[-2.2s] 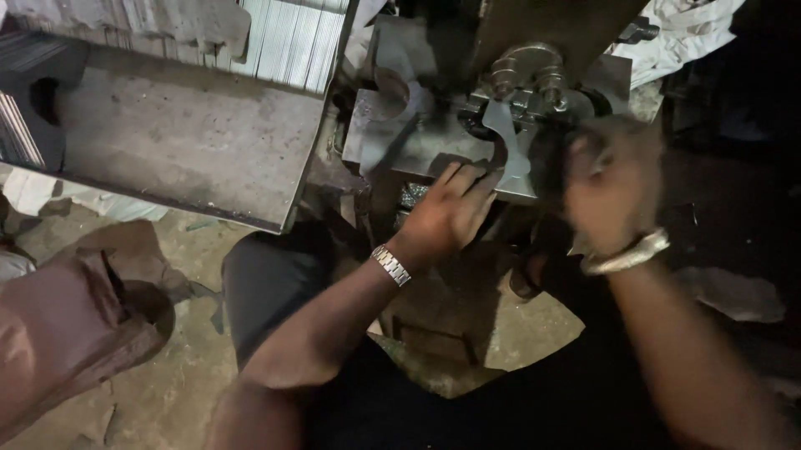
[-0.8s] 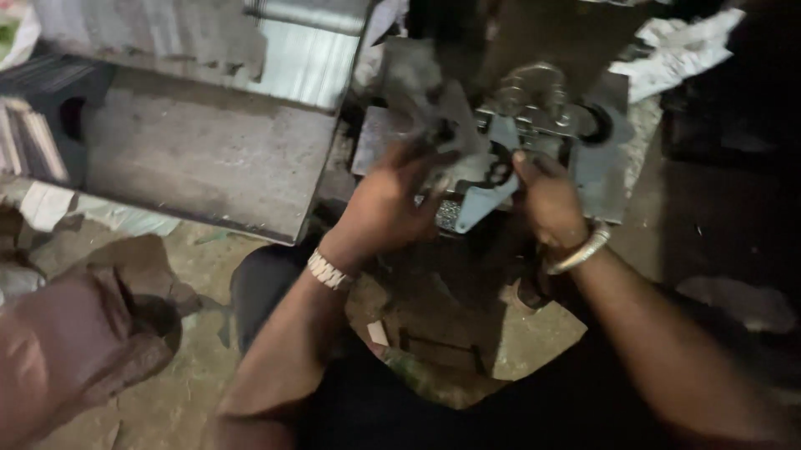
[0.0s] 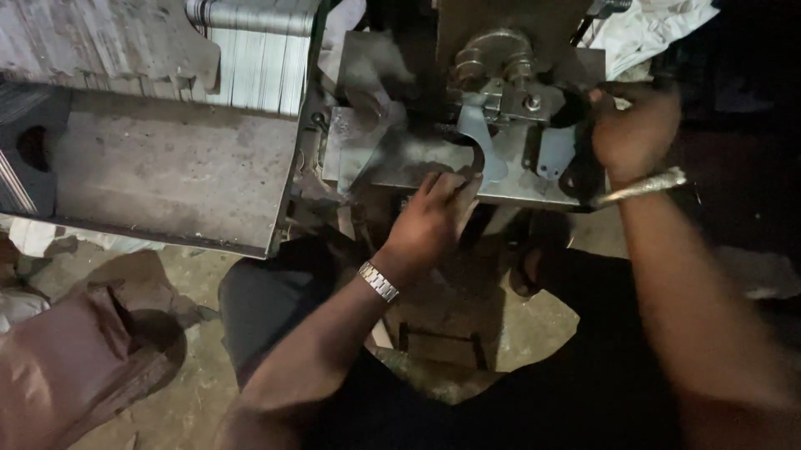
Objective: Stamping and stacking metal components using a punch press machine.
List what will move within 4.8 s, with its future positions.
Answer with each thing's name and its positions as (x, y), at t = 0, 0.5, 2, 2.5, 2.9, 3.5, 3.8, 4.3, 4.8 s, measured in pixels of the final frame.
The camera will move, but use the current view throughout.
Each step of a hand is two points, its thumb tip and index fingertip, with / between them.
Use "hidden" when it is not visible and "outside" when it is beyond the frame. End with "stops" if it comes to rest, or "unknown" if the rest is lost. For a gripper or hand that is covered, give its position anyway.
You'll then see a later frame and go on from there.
flat notched metal plate: (491, 153) (479, 157) (481, 183) (584, 120) (576, 112) stops
flat notched metal plate: (387, 116) (387, 116) (461, 155) (477, 154) (476, 151) (456, 214) (476, 169) (481, 162) (548, 174)
flat notched metal plate: hidden hidden hidden (371, 116) (371, 116) (371, 116) (371, 116) (373, 115) (472, 154)
left hand: (470, 208)/(478, 175) (466, 211)/(472, 179) (433, 216)/(447, 180) (466, 209)/(465, 175) (463, 211)/(464, 173) (441, 220)/(440, 174) (359, 152)/(350, 116) (369, 164)/(367, 130) (452, 211)/(462, 176)
right hand: (599, 97)/(611, 84) (510, 182)/(504, 145) (500, 161)/(498, 173) (611, 111)/(619, 100) (623, 107)/(648, 91) (470, 223)/(469, 207) (483, 148)/(478, 166) (487, 140)/(487, 165) (564, 172)/(570, 164)

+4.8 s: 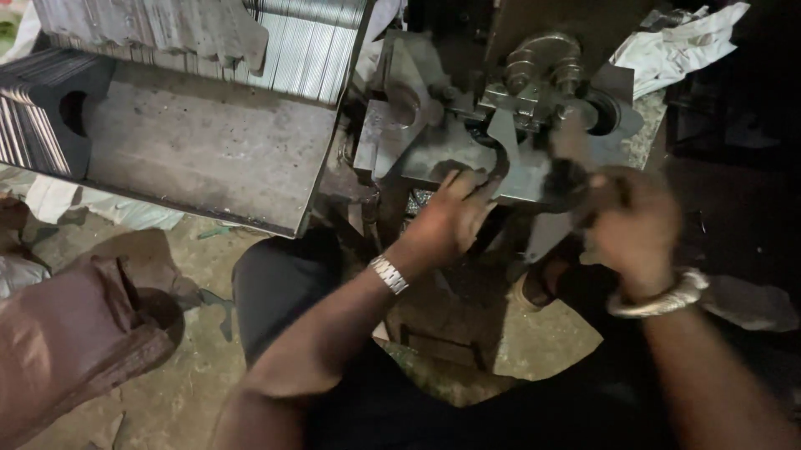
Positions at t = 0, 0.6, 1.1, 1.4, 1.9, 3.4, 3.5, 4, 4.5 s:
flat notched metal plate: (583, 181) (616, 121) (616, 121) (616, 121) (616, 121) hidden hidden hidden hidden
flat notched metal plate: (511, 156) (517, 152) (506, 156) (521, 192) (512, 165) hidden (627, 123) stops
flat notched metal plate: (423, 110) (423, 110) (423, 110) (423, 110) (423, 110) (528, 151) (525, 156) (508, 207) (513, 164)
left hand: (484, 212)/(498, 177) (492, 212)/(502, 175) (492, 215)/(496, 184) (444, 186)/(448, 150) (410, 150)/(409, 116) (505, 209)/(515, 174) (503, 215)/(517, 182) (435, 168)/(433, 157) (410, 150)/(407, 118)
right hand: (598, 182)/(604, 174) (646, 106)/(681, 94) (508, 206)/(501, 158) (519, 198)/(519, 199) (522, 143)/(507, 162) (626, 139)/(636, 127) (559, 180)/(560, 156) (510, 208)/(511, 209) (519, 138)/(502, 153)

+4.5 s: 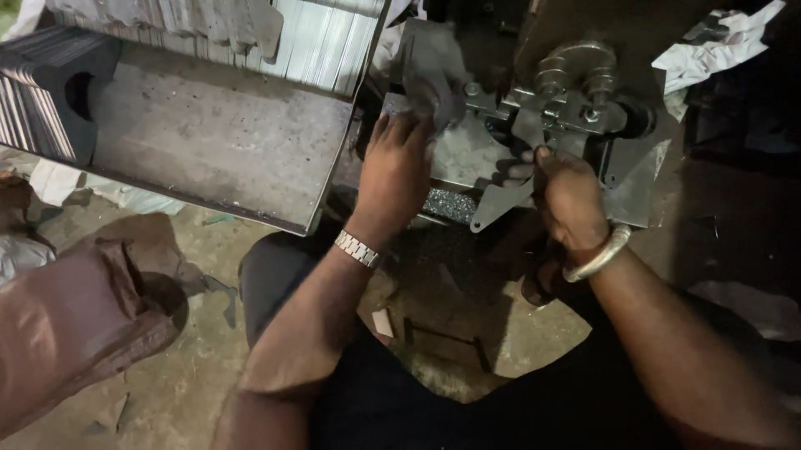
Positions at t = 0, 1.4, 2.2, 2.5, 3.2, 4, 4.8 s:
flat notched metal plate: (448, 103) (538, 156) (535, 196) (532, 163) (529, 173) (649, 125) (664, 131)
flat notched metal plate: hidden (439, 104) (439, 104) (439, 104) (439, 104) (460, 131) (539, 156)
left hand: (430, 150)/(429, 117) (519, 216)/(526, 180) (450, 149)/(451, 120) (429, 147)/(423, 109) (426, 162)/(423, 120) (434, 176)/(455, 150) (518, 217)/(527, 182)
right hand: (543, 144)/(525, 158) (686, 130)/(698, 121) (537, 186)/(524, 195) (541, 146)/(529, 161) (535, 161)/(524, 168) (664, 107)/(675, 102) (584, 181)/(593, 166)

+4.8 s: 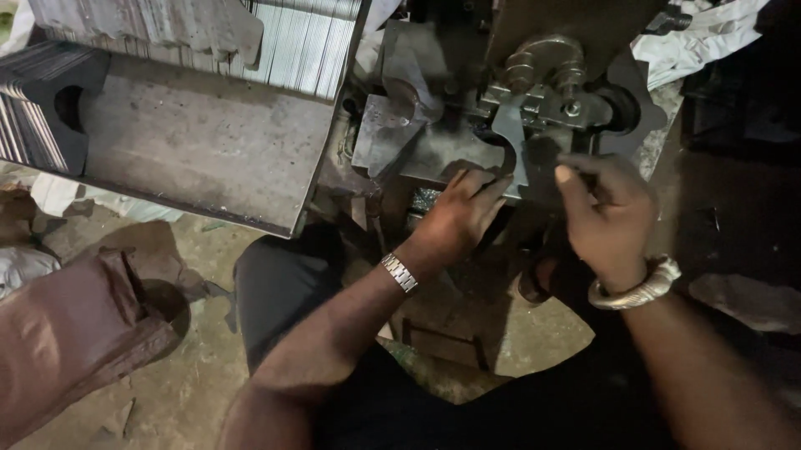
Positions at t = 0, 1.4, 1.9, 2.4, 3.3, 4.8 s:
flat notched metal plate: (518, 148) (520, 168) (519, 156) (558, 195) hidden (639, 108)
flat notched metal plate: (423, 108) (423, 108) (423, 108) (510, 161) (525, 153) (510, 162)
flat notched metal plate: hidden hidden hidden (423, 109) (423, 109) (456, 125)
left hand: (500, 209)/(508, 174) (403, 153)/(408, 118) (404, 139)/(412, 109) (485, 214)/(507, 181) (503, 211)/(511, 180) (427, 170)/(432, 129)
right hand: (561, 170)/(568, 155) (525, 151)/(511, 159) (523, 137)/(503, 157) (563, 178)/(564, 176) (685, 123)/(699, 112) (518, 143)/(512, 158)

